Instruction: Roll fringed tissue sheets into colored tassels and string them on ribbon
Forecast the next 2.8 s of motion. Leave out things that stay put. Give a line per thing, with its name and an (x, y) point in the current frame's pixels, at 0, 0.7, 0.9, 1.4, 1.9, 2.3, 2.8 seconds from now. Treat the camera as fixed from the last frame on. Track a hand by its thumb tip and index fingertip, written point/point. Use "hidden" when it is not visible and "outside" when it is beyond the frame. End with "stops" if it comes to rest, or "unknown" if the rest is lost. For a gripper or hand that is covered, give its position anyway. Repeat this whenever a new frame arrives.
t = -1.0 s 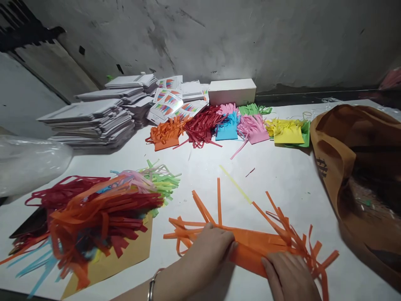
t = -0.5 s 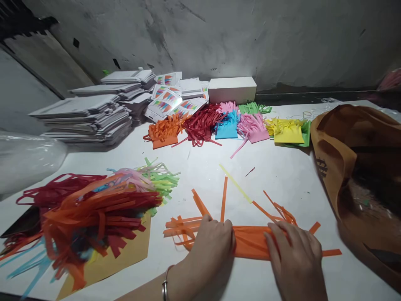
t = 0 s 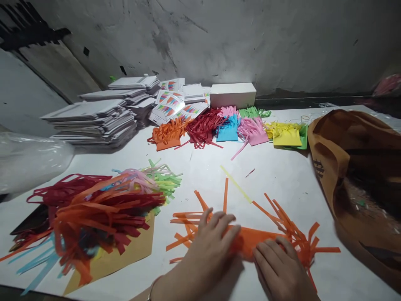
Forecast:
orange fringed tissue sheet: (248, 242) (243, 251) (240, 251) (238, 254) (243, 252) (236, 252) (244, 253)
left hand: (233, 242)/(238, 235) (224, 241)/(225, 251) (224, 240)/(227, 246) (228, 254)/(230, 262) (223, 245)/(228, 250) (227, 253)/(233, 260) (225, 250)/(230, 257)
right hand: (263, 259)/(250, 255) (262, 242)/(263, 252) (260, 254)/(249, 251) (260, 257)/(249, 261) (262, 248)/(255, 247) (249, 254)/(238, 261) (266, 252)/(258, 256)

